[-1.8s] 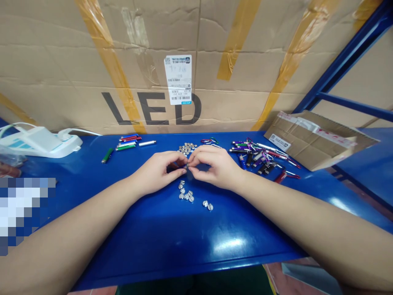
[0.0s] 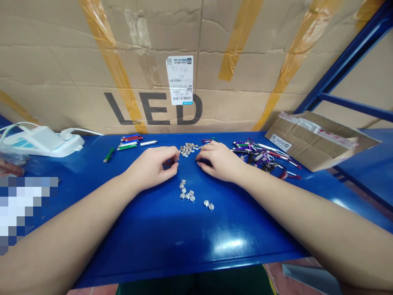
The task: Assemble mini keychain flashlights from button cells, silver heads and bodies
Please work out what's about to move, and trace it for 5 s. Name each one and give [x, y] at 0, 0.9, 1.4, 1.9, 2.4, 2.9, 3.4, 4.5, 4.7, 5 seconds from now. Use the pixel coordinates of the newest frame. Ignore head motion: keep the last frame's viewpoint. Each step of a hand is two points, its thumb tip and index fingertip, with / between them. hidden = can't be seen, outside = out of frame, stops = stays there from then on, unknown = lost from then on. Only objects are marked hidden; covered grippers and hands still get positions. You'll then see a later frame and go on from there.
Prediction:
right hand: [199, 163]/[197, 164] [204, 164]/[203, 166] [204, 164]/[202, 166] [204, 164]/[203, 166] [204, 164]/[203, 167] [204, 164]/[202, 166] [204, 164]/[202, 166] [208, 166]/[204, 168] stops

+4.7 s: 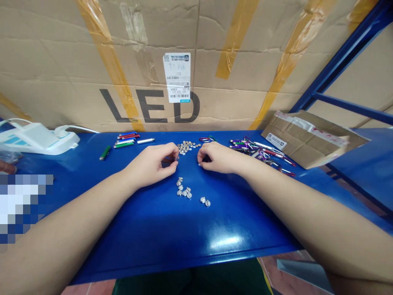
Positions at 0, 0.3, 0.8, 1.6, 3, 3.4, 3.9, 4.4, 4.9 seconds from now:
silver button cell: [200, 165] [201, 164] [197, 163] [184, 167] hidden hidden hidden hidden hidden
left hand: [176, 163]/[176, 161] [176, 163]/[176, 161] [178, 165]/[177, 160] [184, 169]/[183, 164] [183, 167]/[183, 164] [183, 167]/[184, 164] [185, 167]/[185, 165] [180, 165]/[182, 161] [180, 164]/[182, 160]
right hand: [205, 163]/[201, 166] [205, 164]/[202, 166] [202, 165]/[197, 165] [186, 166]/[186, 167] [195, 162]/[196, 166] [189, 160]/[192, 165] [187, 164]/[186, 168] [184, 181]/[180, 183] [186, 178]/[185, 182]

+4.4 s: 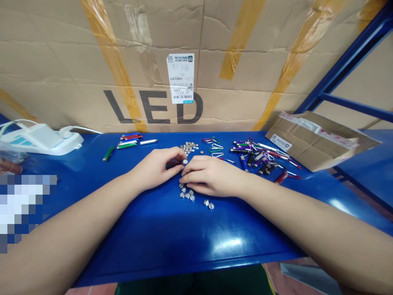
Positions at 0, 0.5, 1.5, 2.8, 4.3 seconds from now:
silver flashlight head: [182, 182] [187, 181] [190, 159] stops
left hand: [183, 167]/[185, 163] [184, 166]/[186, 162] [186, 161]/[190, 162] [189, 163]/[196, 163] [189, 164]/[194, 163]
right hand: [188, 184]/[183, 186] [190, 180]/[189, 184] [193, 162]/[192, 160] [189, 157]/[196, 163] [189, 157]/[203, 169]

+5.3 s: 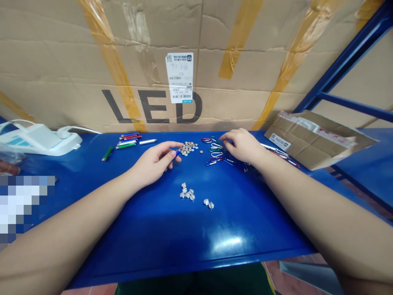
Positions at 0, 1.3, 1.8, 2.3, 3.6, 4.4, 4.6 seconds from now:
blue flashlight body: [174, 154] [181, 169] [181, 166] [180, 164] [176, 161] stops
left hand: [177, 151]/[183, 145] [191, 166]/[189, 152] [190, 165]/[190, 147] [191, 165]/[190, 151] [186, 163]/[191, 158] [185, 162]/[188, 161] [185, 162]/[188, 161]
right hand: [226, 141]/[220, 141] [194, 154]/[196, 149] [190, 160]/[194, 156] [190, 166]/[195, 158] [204, 156]/[197, 156] [196, 160]/[197, 161] [197, 160]/[198, 160]

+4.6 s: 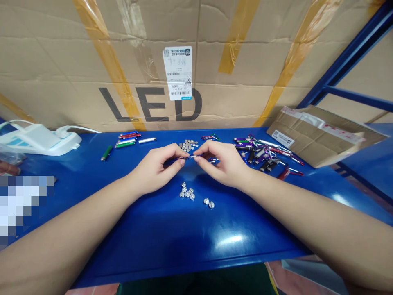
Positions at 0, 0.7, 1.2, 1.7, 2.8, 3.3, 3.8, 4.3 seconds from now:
blue flashlight body: [176, 161] [220, 148] [242, 163] hidden hidden hidden hidden hidden
green flashlight body: [125, 144] [125, 144] [125, 144] [125, 144] hidden [153, 150] [169, 161] [179, 163]
silver flashlight head: [185, 158] [220, 136] [239, 151] hidden hidden hidden hidden hidden
blue carabiner clip: [193, 157] [230, 130] [236, 142] hidden hidden hidden hidden hidden
silver button cell: hidden [201, 150] [201, 150] [201, 150] [201, 150] [201, 150] [200, 151] [197, 162]
left hand: [184, 161]/[187, 160] [183, 166]/[186, 159] [182, 168]/[186, 162] [177, 162]/[180, 159] [133, 148]/[130, 143] [159, 154]/[162, 147] [178, 164]/[177, 162] [185, 169]/[187, 165]
right hand: [197, 158]/[197, 159] [225, 136]/[234, 129] [237, 144]/[233, 140] [215, 161]/[207, 160] [215, 161]/[215, 162] [218, 160]/[215, 160] [203, 156]/[199, 154] [199, 162]/[201, 166]

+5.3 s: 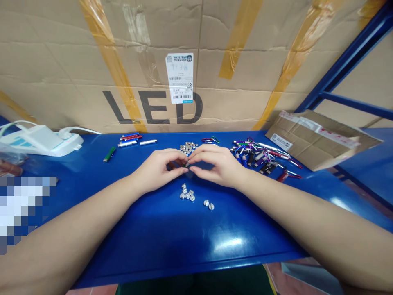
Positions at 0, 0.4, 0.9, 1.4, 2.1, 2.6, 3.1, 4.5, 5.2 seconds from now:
left hand: [188, 169]/[189, 165] [183, 165]/[184, 161] [182, 163]/[181, 157] [181, 164]/[181, 161] [187, 169]/[188, 165] stops
right hand: [193, 167]/[190, 168] [197, 157]/[193, 146] [197, 157]/[193, 149] [204, 163]/[204, 167] [192, 166]/[200, 172] [200, 154]/[200, 152] [201, 157]/[199, 153] [206, 168]/[203, 171] [207, 172]/[204, 175]

